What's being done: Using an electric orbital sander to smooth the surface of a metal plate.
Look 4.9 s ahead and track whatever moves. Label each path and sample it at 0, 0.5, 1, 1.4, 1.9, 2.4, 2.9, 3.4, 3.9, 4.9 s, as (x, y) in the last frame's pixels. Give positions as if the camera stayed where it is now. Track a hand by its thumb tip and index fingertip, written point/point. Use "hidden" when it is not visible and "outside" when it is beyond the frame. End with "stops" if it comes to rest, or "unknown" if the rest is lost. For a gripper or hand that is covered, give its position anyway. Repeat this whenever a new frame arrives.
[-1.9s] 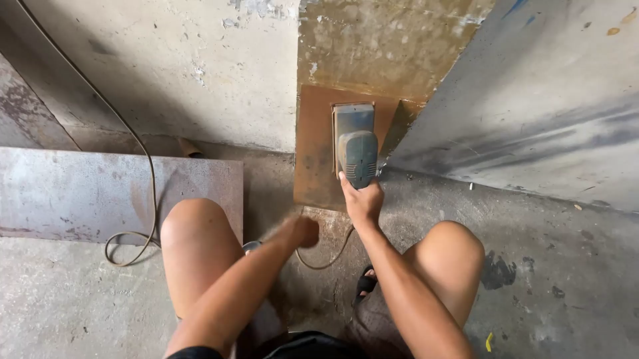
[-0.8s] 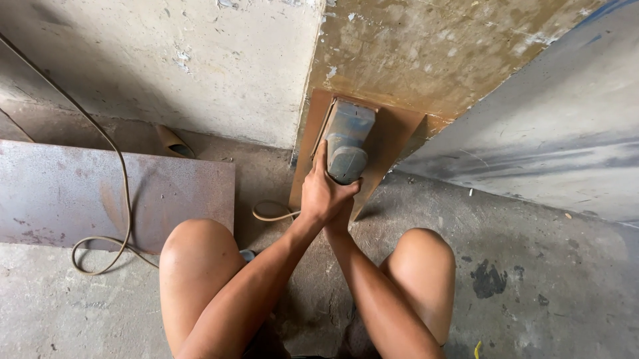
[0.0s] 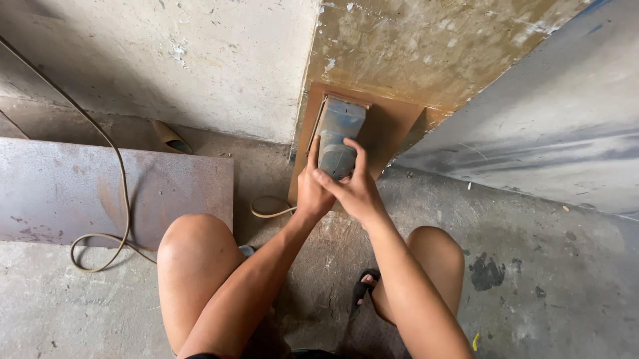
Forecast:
blue-grey electric orbital sander: (338, 139) (343, 129) (332, 133) (351, 133) (347, 132) (339, 135) stops
left hand: (347, 177)/(317, 138) (349, 169)/(319, 131) (338, 167)/(311, 133) (358, 168)/(330, 132) (353, 169)/(326, 132) (344, 170)/(318, 135) stops
right hand: (316, 170)/(345, 137) (315, 158)/(340, 137) (305, 160)/(328, 139) (324, 160)/(347, 139) (320, 160)/(342, 140) (313, 163)/(335, 142) stops

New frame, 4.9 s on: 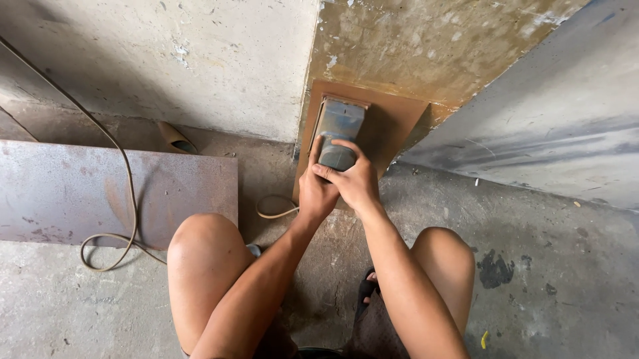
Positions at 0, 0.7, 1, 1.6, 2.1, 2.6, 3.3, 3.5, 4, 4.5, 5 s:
blue-grey electric orbital sander: (338, 137) (338, 132) (347, 133) (354, 132) (365, 137) (376, 143) (392, 151) (400, 143) (402, 146) (388, 146) (376, 147)
left hand: (346, 175)/(318, 138) (343, 166)/(317, 132) (351, 171)/(324, 134) (358, 169)/(331, 133) (368, 171)/(345, 136) (377, 175)/(358, 140) (382, 177)/(372, 145) (389, 170)/(379, 137) (392, 173)/(382, 139) (378, 170)/(370, 138) (361, 172)/(357, 142)
right hand: (311, 165)/(332, 141) (311, 159)/(339, 134) (318, 159)/(348, 134) (325, 159)/(366, 135) (342, 163)/(378, 142) (357, 168)/(392, 150) (372, 170)/(407, 160) (378, 163)/(417, 155) (381, 165)/(416, 159) (367, 164)/(402, 157) (352, 167)/(387, 161)

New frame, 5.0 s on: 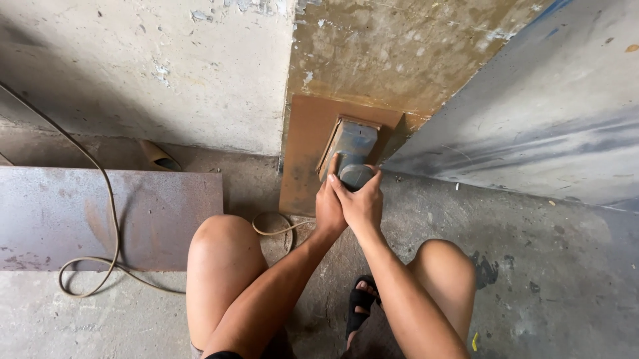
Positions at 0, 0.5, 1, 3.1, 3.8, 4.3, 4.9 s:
blue-grey electric orbital sander: (352, 155) (345, 155) (334, 152) (316, 144) (320, 148) (326, 143) (326, 146)
left hand: (340, 180)/(334, 151) (333, 177)/(331, 154) (322, 178)/(317, 154) (334, 177)/(298, 140) (335, 181)/(302, 147) (343, 177)/(308, 144) (337, 178)/(307, 146)
right hand: (330, 175)/(364, 168) (321, 175)/(357, 168) (308, 176)/(343, 165) outside/(477, 303) (314, 171)/(335, 172) (314, 168)/(342, 159) (314, 170)/(338, 157)

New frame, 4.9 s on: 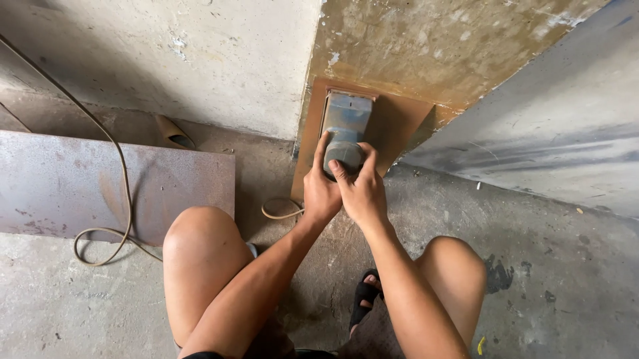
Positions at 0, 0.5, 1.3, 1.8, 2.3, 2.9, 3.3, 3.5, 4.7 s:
blue-grey electric orbital sander: (345, 135) (340, 136) (345, 138) (344, 136) (342, 137) (331, 143) (335, 138) (332, 148) (326, 147)
left hand: (354, 170)/(325, 133) (350, 172)/(321, 134) (354, 172)/(324, 136) (349, 170)/(321, 135) (351, 170)/(321, 135) (342, 175)/(312, 140) (342, 170)/(315, 134) (342, 179)/(313, 142) (337, 181)/(307, 144)
right hand: (331, 159)/(356, 147) (326, 160)/(350, 146) (331, 162)/(353, 146) (329, 159)/(354, 144) (330, 160)/(351, 144) (320, 166)/(339, 149) (322, 159)/(342, 145) (320, 168)/(339, 156) (314, 168)/(330, 154)

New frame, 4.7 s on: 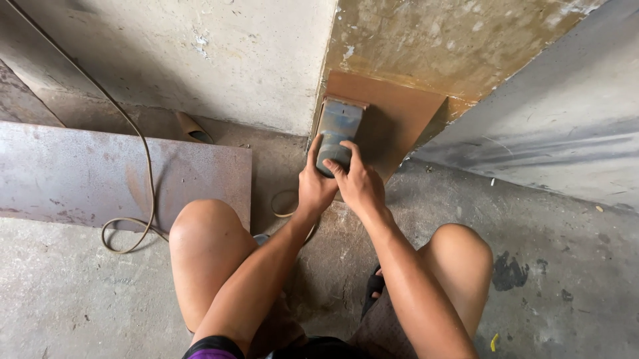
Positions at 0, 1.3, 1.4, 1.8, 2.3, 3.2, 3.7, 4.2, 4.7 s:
blue-grey electric orbital sander: (336, 138) (346, 124) (346, 124) (341, 126) (337, 137) (354, 126) (348, 136) (336, 152) (350, 134)
left hand: (347, 170)/(318, 135) (356, 157)/(326, 122) (356, 156)/(326, 122) (350, 153)/(323, 124) (351, 163)/(321, 137) (366, 160)/(334, 124) (363, 167)/(331, 134) (355, 182)/(322, 149) (366, 166)/(333, 131)
right hand: (325, 157)/(340, 144) (334, 142)/(349, 133) (336, 141)/(350, 133) (331, 138)/(344, 135) (328, 148)/(341, 149) (346, 145)/(354, 141) (341, 151)/(349, 151) (328, 163)/(336, 168) (343, 149)/(351, 149)

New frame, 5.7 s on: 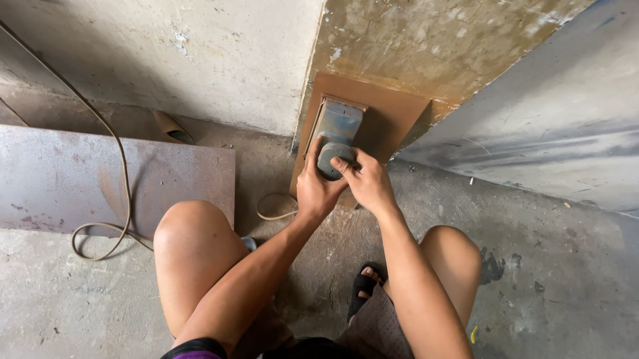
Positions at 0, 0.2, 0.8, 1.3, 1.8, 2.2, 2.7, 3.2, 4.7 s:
blue-grey electric orbital sander: (336, 139) (334, 148) (330, 146) (323, 152) (320, 163) (327, 151) (324, 156) (324, 165) (324, 169)
left hand: (354, 171)/(320, 136) (351, 179)/(317, 145) (347, 178)/(313, 143) (341, 184)/(308, 150) (340, 190)/(307, 157) (344, 183)/(311, 146) (340, 187)/(308, 153) (342, 192)/(309, 161) (343, 194)/(310, 168)
right hand: (331, 158)/(338, 158) (329, 164)/(336, 164) (323, 165)/(331, 163) (316, 167)/(324, 168) (316, 177)/(324, 175) (319, 170)/(326, 168) (316, 173)/(325, 171) (318, 179)/(326, 179) (318, 182)/(327, 182)

